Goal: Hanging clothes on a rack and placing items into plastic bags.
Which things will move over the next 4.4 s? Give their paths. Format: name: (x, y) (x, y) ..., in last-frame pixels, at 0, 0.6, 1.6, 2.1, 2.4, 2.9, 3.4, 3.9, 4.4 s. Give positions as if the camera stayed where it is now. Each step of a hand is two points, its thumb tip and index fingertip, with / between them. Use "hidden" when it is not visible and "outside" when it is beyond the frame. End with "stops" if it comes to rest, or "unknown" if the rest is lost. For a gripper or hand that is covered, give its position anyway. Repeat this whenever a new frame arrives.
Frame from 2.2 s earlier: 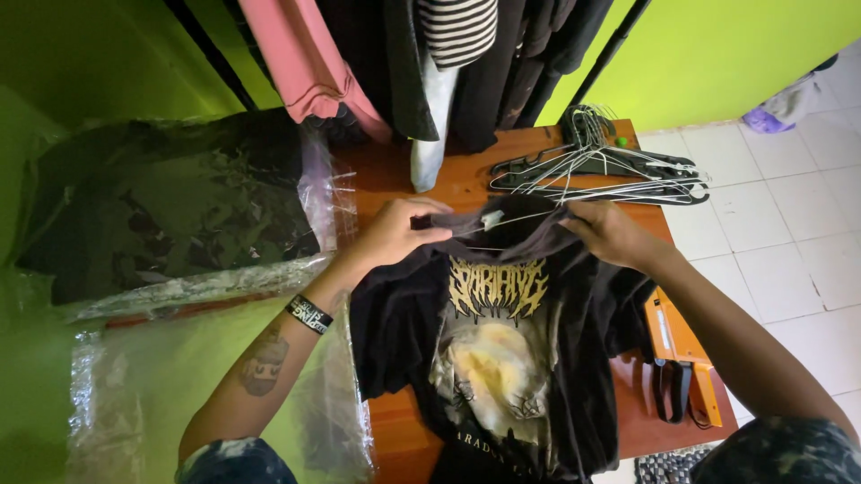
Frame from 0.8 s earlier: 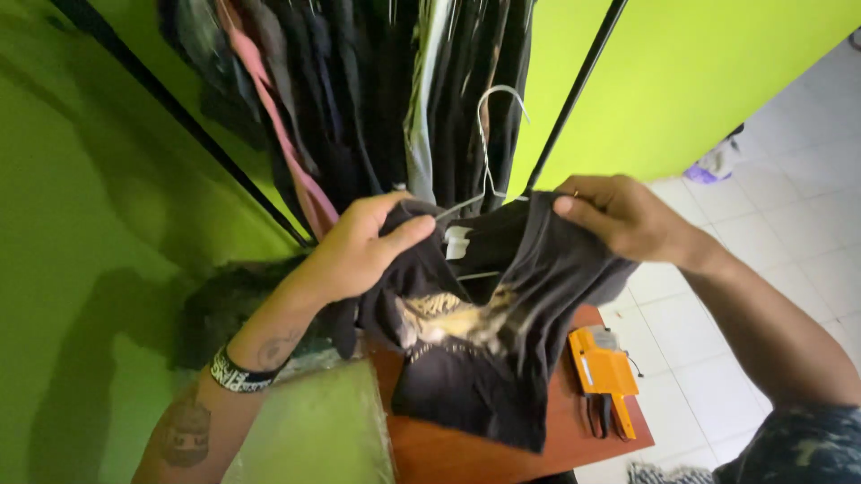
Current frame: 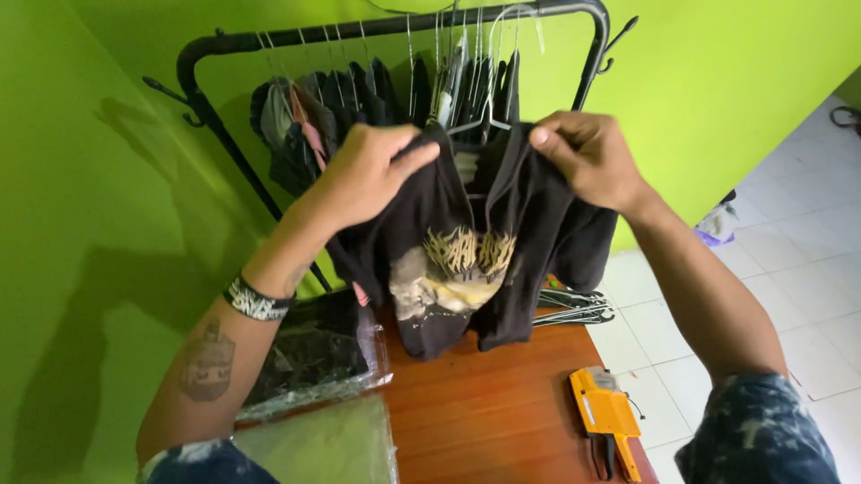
black T-shirt with gold graphic: (471, 249) (445, 254) (467, 261) (451, 238) (446, 235) (444, 228) (448, 253) (499, 246) (516, 227)
white wire hanger: (484, 128) (471, 131) (480, 142) (446, 84) (402, 83) (398, 71) (399, 85) (520, 97) (583, 72)
left hand: (435, 156)/(427, 169) (418, 146)/(382, 169) (426, 172)/(395, 192) (386, 123)/(347, 158) (336, 113)/(293, 142) (337, 109)/(296, 142) (345, 119)/(349, 127) (462, 129)/(474, 154) (552, 103)/(564, 117)
right hand: (534, 139)/(534, 147) (542, 169)/(555, 180) (527, 172)/(536, 147) (550, 226)/(546, 180) (567, 250)/(566, 203) (636, 172)/(582, 168) (619, 180)/(561, 170) (565, 255)/(549, 236) (587, 170)/(607, 163)

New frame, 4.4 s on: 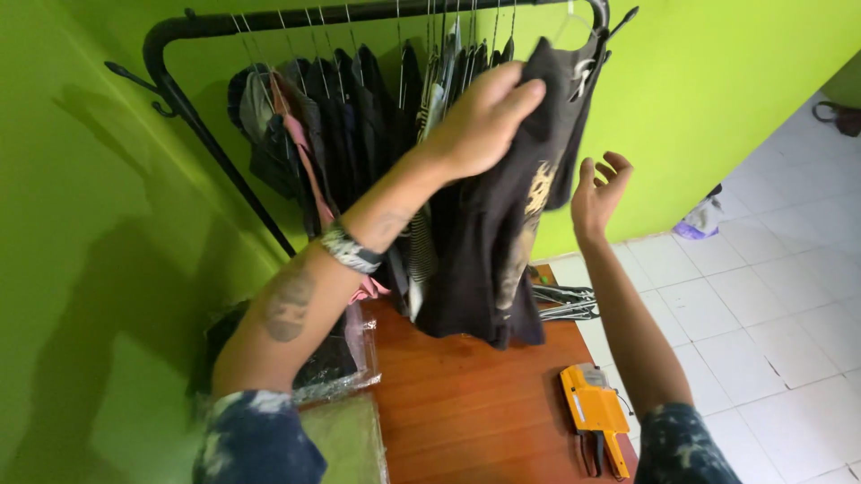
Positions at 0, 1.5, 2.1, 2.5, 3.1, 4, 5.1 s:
black T-shirt with gold graphic: (511, 215) (514, 230) (530, 233) (516, 227) (508, 234) (521, 169) (539, 177)
white wire hanger: (572, 56) (538, 79) (541, 95) (538, 89) (525, 93) (533, 83) (547, 79)
left hand: (542, 88)/(555, 103) (538, 114)/(530, 123) (545, 123)/(546, 139) (534, 117)/(534, 131) (521, 120)/(514, 125) (519, 124)/(507, 117) (501, 139)/(505, 107)
right hand: (583, 162)/(603, 155) (523, 128)/(515, 128) (564, 125)/(533, 130) (553, 120)/(522, 121) (503, 234)/(499, 201) (480, 221)/(480, 221) (536, 94)/(549, 85)

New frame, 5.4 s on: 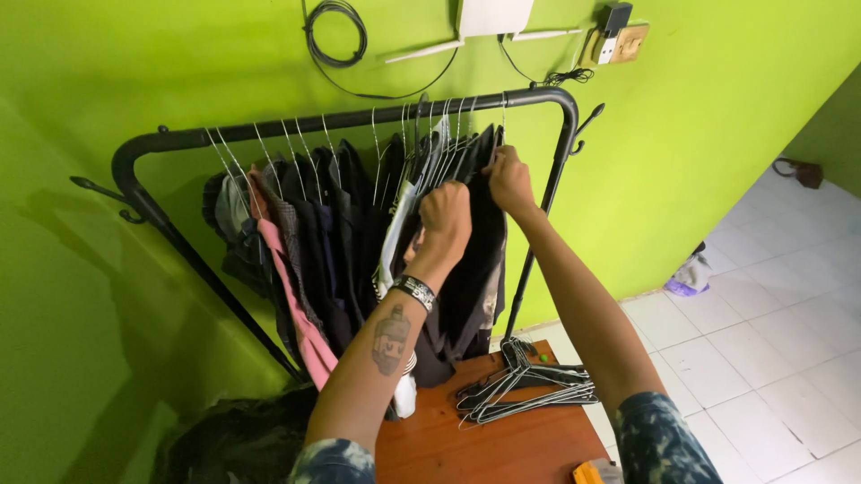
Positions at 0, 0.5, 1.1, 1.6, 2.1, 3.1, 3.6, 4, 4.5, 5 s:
black T-shirt with gold graphic: (490, 249) (482, 258) (482, 252) (380, 471) stops
white wire hanger: (500, 137) (490, 141) (484, 138) (468, 130) (468, 130) hidden hidden hidden hidden hidden
folded black garment: (242, 441) (242, 441) (242, 441) (242, 441) (242, 441) (242, 441) (242, 441) outside outside outside
clear plastic bag: (242, 441) (242, 441) (242, 441) (242, 441) (242, 441) (242, 441) (242, 441) outside outside outside
pale blue long-sleeved garment: (397, 235) (400, 231) (318, 482) stops
left hand: (452, 195)/(452, 200) (452, 197)/(452, 202) (452, 181)/(445, 177) (389, 207)/(375, 178) (299, 291)/(298, 259) outside outside outside outside outside
right hand: (499, 153)/(497, 149) (481, 153)/(478, 148) (488, 155)/(497, 146) (463, 174)/(458, 148) (373, 268)/(347, 247) (135, 483)/(119, 481) (156, 474)/(163, 452) (181, 472)/(195, 449) (187, 456)/(198, 443) (271, 460)/(284, 444)

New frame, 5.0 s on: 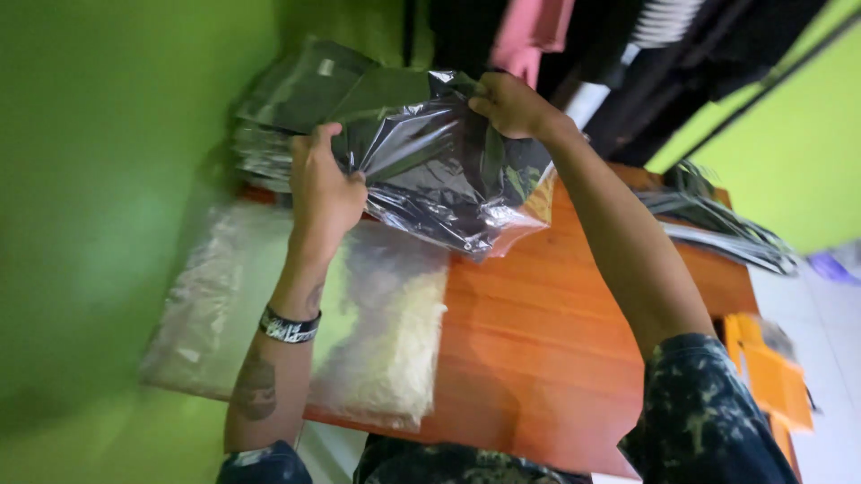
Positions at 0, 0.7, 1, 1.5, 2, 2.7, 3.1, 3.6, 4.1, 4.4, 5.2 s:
folded black garment: (437, 155) (500, 286) (494, 290) (502, 295) (502, 300) (525, 305) (570, 315) (587, 313) (655, 348) stops
clear plastic bag: (444, 164) (540, 327) (519, 316) (528, 321) (554, 327) (542, 316) (566, 327) (590, 326) (587, 255) (647, 199) (574, 260)
left hand: (355, 174)/(334, 127) (437, 278)/(412, 254) (435, 256)/(408, 252) (423, 256)/(415, 256) (443, 237)/(420, 231) (443, 237)/(437, 237) (426, 222)/(428, 222) (413, 156)/(415, 150) (540, 148)/(538, 70) (715, 287)/(791, 290) (560, 361)/(596, 338)
right hand: (471, 102)/(484, 97) (548, 237)/(553, 215) (616, 298)/(611, 284) (623, 287)/(620, 287) (637, 291)/(654, 278) (609, 294)/(605, 285) (654, 296)/(666, 279) (676, 298)/(697, 283) (612, 271)/(573, 269) (696, 253)/(628, 222) (617, 312)/(610, 298)

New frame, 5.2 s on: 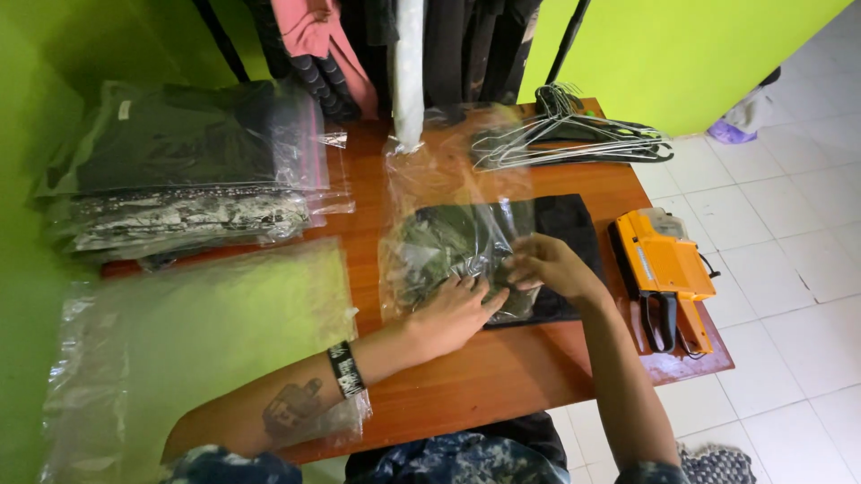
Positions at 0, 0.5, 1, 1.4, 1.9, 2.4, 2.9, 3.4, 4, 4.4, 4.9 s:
clear plastic bag: (460, 222) (518, 235) (537, 209) (524, 221) (521, 250) (522, 249) (518, 252) (515, 248) (514, 223) (510, 237) (511, 242)
pale blue long-sleeved garment: (409, 78) (409, 78) (409, 78) (409, 78) (359, 63) (380, 87) (378, 101) stops
left hand: (481, 319)/(505, 286) (443, 247)/(429, 211) (463, 210)/(471, 189) (468, 119)/(389, 85) (359, 86)/(360, 91) (382, 107)/(370, 113) (459, 130)/(453, 112) (438, 148)/(425, 134) (442, 199)/(432, 197) (465, 214)/(442, 175) (491, 309)/(482, 244)
right hand: (518, 257)/(512, 247) (590, 271)/(586, 258) (605, 266)/(613, 250) (594, 269)/(606, 249) (592, 296)/(600, 275) (591, 305)/(609, 273) (584, 314)/(604, 275) (588, 308)/(612, 273) (581, 305)/(591, 278) (600, 311)/(608, 290) (519, 313)/(545, 262)

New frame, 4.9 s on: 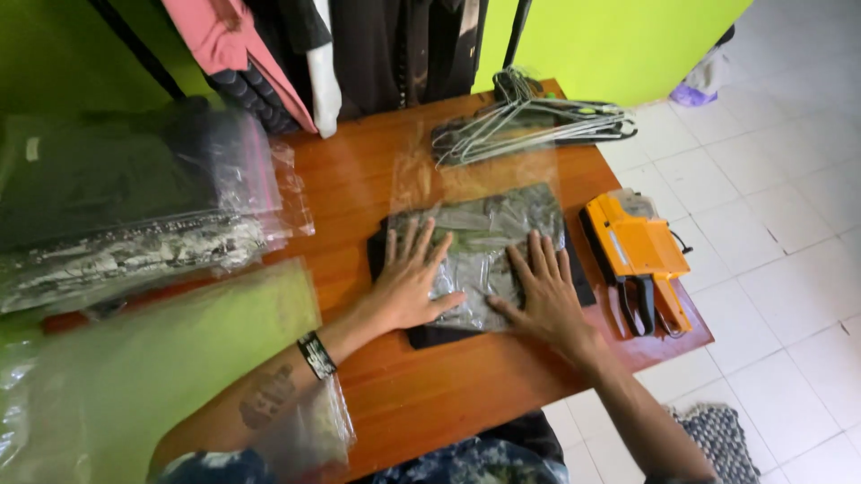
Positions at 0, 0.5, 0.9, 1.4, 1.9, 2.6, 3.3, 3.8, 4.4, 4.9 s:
clear plastic bag: (478, 226) (482, 229) (474, 240) (474, 247) (473, 235) (459, 267) (243, 346) (154, 443) (152, 442) (144, 439)
left hand: (463, 297)/(448, 231) (466, 316)/(452, 245) (463, 266)/(438, 212) (418, 203)/(386, 169) (398, 200)/(393, 183) (376, 260)/(377, 256) (168, 443)/(175, 436) outside outside (174, 469)/(111, 464)
right hand: (492, 298)/(514, 243) (495, 291)/(519, 248) (508, 267)/(532, 221) (533, 214)/(567, 189) (535, 188)/(547, 183) (493, 194)/(503, 193) (257, 228)/(246, 221) (78, 357)/(21, 350) (154, 447)/(133, 399) (233, 419)/(227, 356)

